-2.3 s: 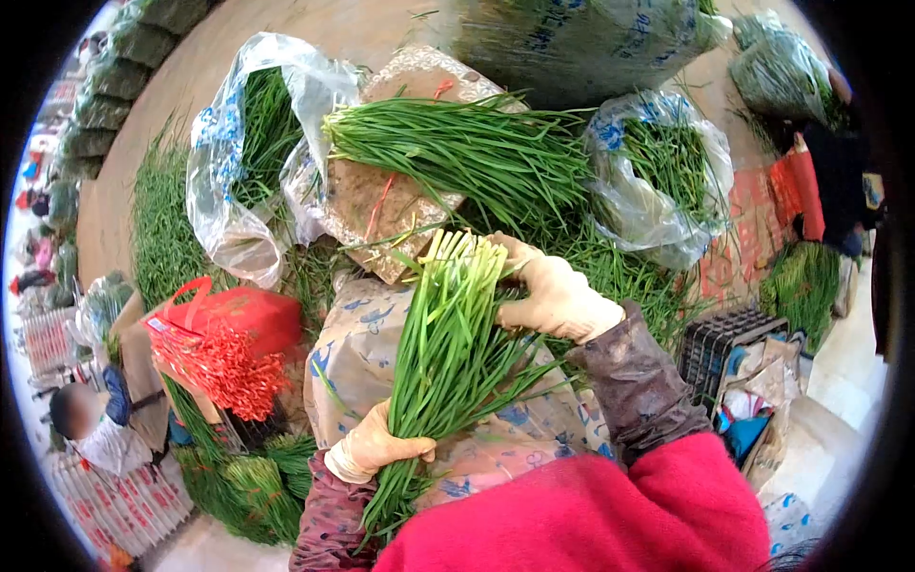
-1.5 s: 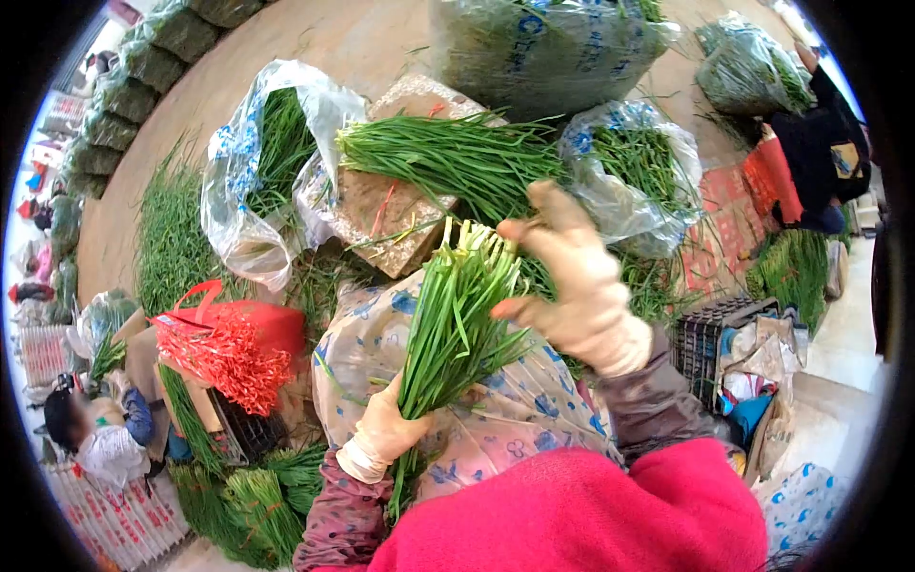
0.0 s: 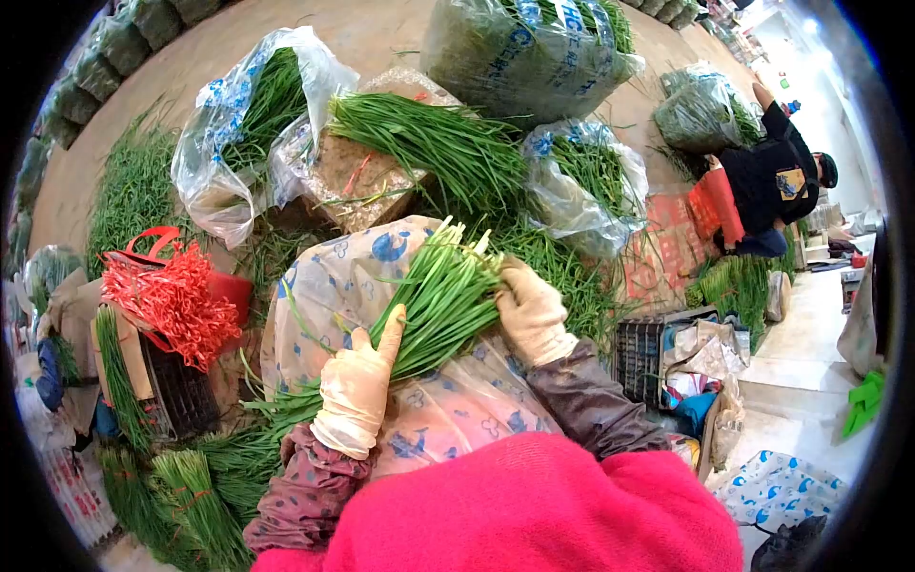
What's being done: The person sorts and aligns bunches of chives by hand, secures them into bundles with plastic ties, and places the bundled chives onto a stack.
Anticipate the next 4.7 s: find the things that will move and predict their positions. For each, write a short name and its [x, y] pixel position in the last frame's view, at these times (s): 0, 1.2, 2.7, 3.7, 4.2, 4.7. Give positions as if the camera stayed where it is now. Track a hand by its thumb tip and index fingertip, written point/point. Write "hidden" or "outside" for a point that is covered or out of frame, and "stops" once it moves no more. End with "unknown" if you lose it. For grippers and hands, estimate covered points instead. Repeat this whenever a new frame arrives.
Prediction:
bunch of green chives: [429, 317] [423, 322] [424, 312] [400, 293] [418, 292] [423, 312]
left hand: [362, 366]/[397, 311] [368, 361]/[413, 321] [348, 362]/[380, 303] [373, 370]/[373, 325] [387, 368]/[382, 318] [389, 395]/[390, 364]
right hand: [500, 287]/[499, 273] [477, 262]/[479, 258] [533, 383]/[531, 393] [647, 232]/[628, 257] [457, 263]/[476, 256] [517, 270]/[525, 218]

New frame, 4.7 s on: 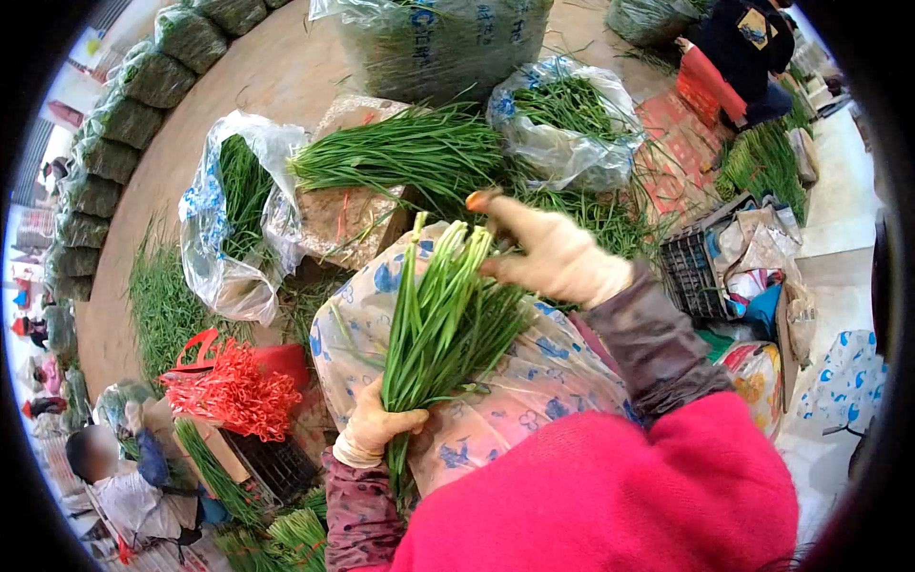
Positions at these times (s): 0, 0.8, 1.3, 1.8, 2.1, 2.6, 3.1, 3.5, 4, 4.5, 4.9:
bunch of green chives: [433, 329] [429, 342] [412, 333] [399, 337] [419, 330] [397, 333] [400, 331] [398, 330] [409, 327] [394, 328] [392, 321]
left hand: [425, 417]/[421, 387] [422, 432]/[426, 395] [410, 422]/[411, 390] [399, 417]/[404, 384] [415, 409]/[423, 376] [402, 411]/[406, 381] [407, 408]/[414, 382] [404, 405]/[410, 378] [404, 406]/[406, 371] [399, 408]/[411, 376] [407, 398]/[411, 369]
right hand: [494, 262]/[482, 205] [592, 186]/[601, 165] [515, 176]/[514, 178] [500, 277]/[477, 264] [536, 257]/[521, 243] [557, 309]/[554, 280] [568, 309]/[563, 297] [585, 260]/[568, 221] [596, 234]/[580, 227] [655, 248]/[651, 210] [437, 311]/[437, 305]

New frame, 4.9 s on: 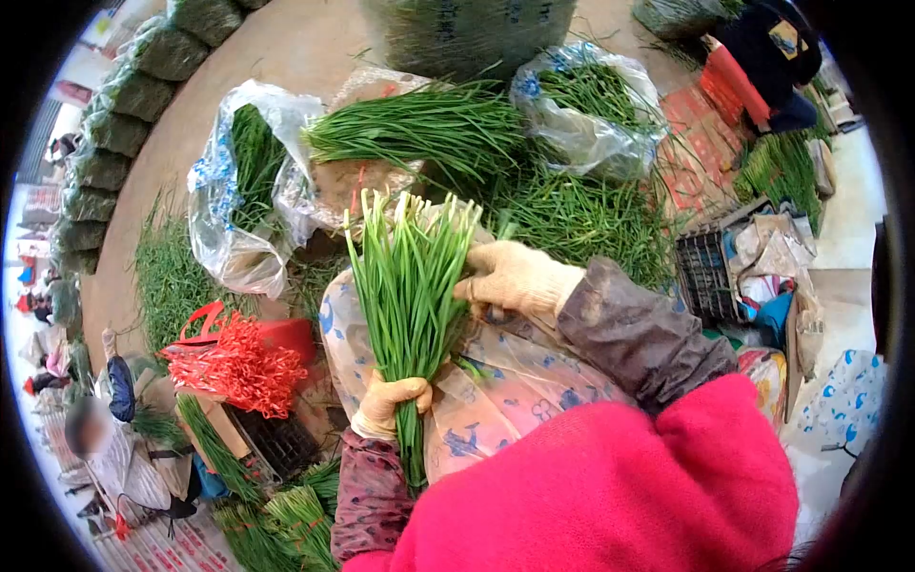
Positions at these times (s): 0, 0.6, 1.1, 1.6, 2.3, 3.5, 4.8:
bunch of green chives: [409, 300] [360, 281] [370, 297] [443, 329] [376, 296] [485, 330] [465, 338]
left hand: [420, 381]/[425, 350] [384, 378]/[401, 344] [393, 400]/[393, 354] [435, 424]/[440, 387] [403, 400]/[402, 360] [472, 369]/[472, 324] [423, 341]/[447, 334]
right hand: [458, 292]/[457, 286] [520, 296]/[517, 293] [474, 146]/[462, 147] [467, 181]/[465, 174] [492, 190]/[428, 214] [523, 177]/[503, 180] [616, 201]/[611, 190]

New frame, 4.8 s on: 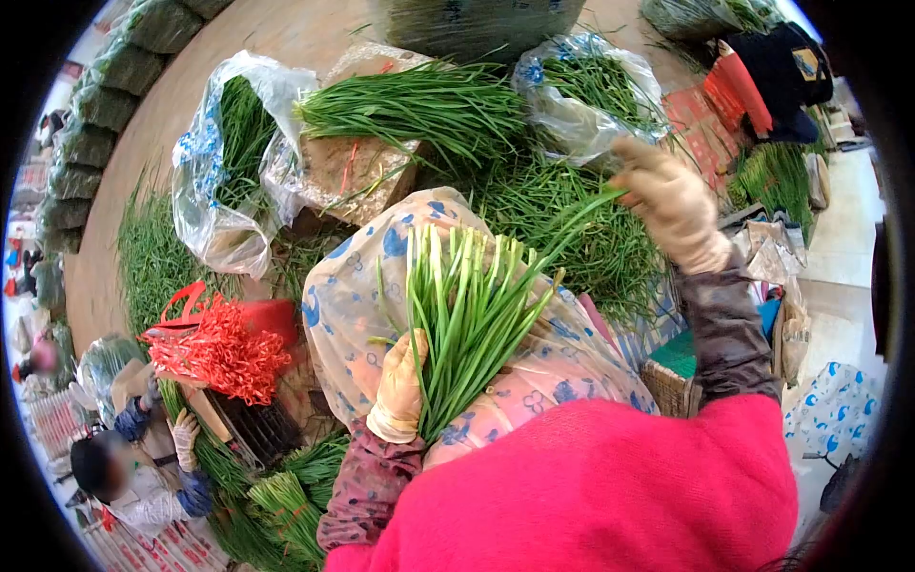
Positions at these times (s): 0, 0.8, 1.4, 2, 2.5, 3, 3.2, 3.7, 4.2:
bunch of green chives: [460, 329] [440, 331] [450, 331] [458, 326] [476, 324] [476, 325] [446, 326] [434, 331] [440, 331]
left hand: [416, 331]/[441, 324] [436, 355]/[435, 321] [431, 342]/[442, 316] [437, 342]/[449, 320] [438, 351]/[462, 334] [440, 349]/[465, 334] [412, 352]/[429, 328] [406, 342]/[426, 322] [408, 345]/[428, 320]
right hand: [626, 198]/[622, 187] [461, 297]/[452, 249] [465, 279]/[450, 253] [487, 275]/[475, 268] [639, 121]/[638, 108] [499, 256]/[478, 196] [469, 236]/[461, 210] [469, 302]/[460, 269] [471, 294]/[455, 287]

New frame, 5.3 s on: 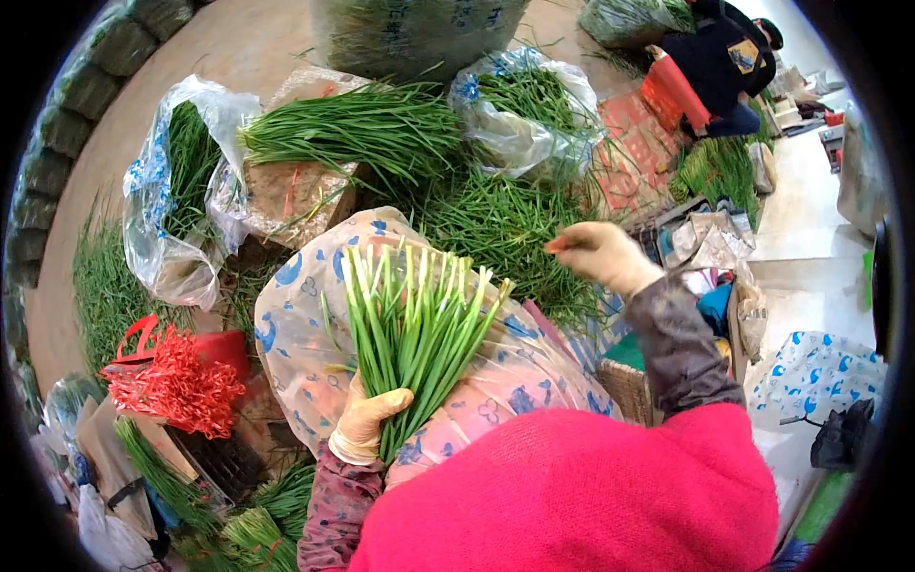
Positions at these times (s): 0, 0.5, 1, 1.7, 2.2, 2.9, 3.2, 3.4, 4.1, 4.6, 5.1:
bunch of green chives: [409, 336] [418, 334] [421, 334] [418, 336] [400, 341] [437, 321] [603, 55] [680, 35] [351, 296] [408, 316] [203, 318]
left hand: [411, 397]/[405, 348] [411, 398]/[409, 348] [409, 395]/[411, 350] [410, 402]/[408, 353] [384, 394]/[397, 349] [421, 386]/[426, 339] [363, 328]/[360, 303] [366, 342]/[348, 294] [275, 301]/[366, 189] [403, 267]/[421, 218] [110, 305]/[98, 223]
right hand: [565, 261]/[556, 243] [492, 282]/[485, 264] [501, 280]/[498, 270] [547, 245]/[543, 223] [455, 306]/[412, 232] [444, 232]/[436, 202] unknown

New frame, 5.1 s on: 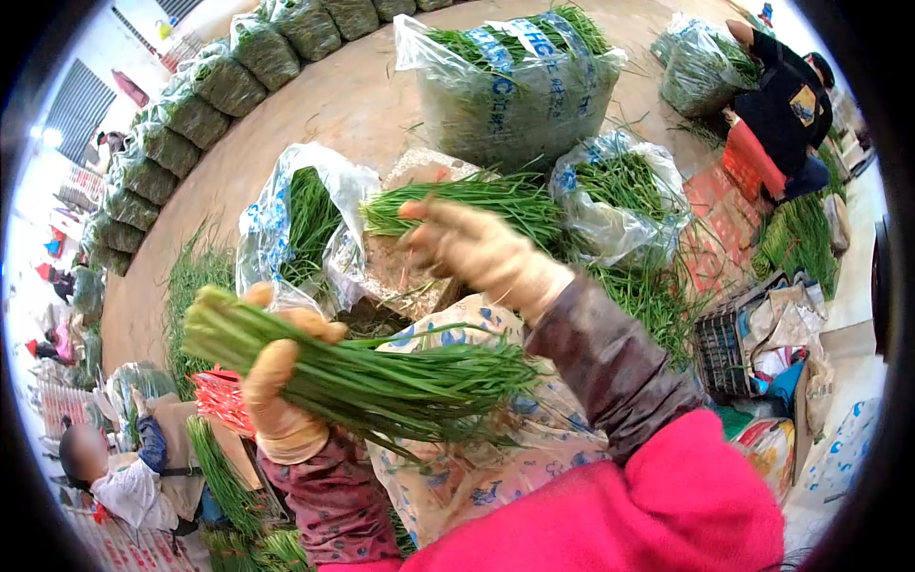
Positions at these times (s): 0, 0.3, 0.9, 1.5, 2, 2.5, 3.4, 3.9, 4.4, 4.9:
bunch of green chives: [357, 375] [294, 318] [539, 192] [565, 250] [453, 183] [425, 207] [445, 203] [448, 205] [445, 206] [429, 216]
left hand: [285, 353]/[264, 284] [263, 289]/[217, 246] [416, 246]/[397, 229] [428, 224]/[425, 226] [477, 303]/[473, 298] [431, 263]/[440, 244] [386, 188]/[389, 186] [333, 154]/[323, 111] [405, 216]/[410, 193] [406, 220]/[411, 192]
right hand: [422, 238]/[405, 218] [392, 334]/[371, 205] [550, 219]/[556, 181] [570, 274]/[576, 247] [478, 196]/[469, 161] [427, 224]/[419, 181] [430, 215]/[416, 185] [428, 226]/[417, 186] [427, 226]/[419, 193] [424, 177]/[445, 173]

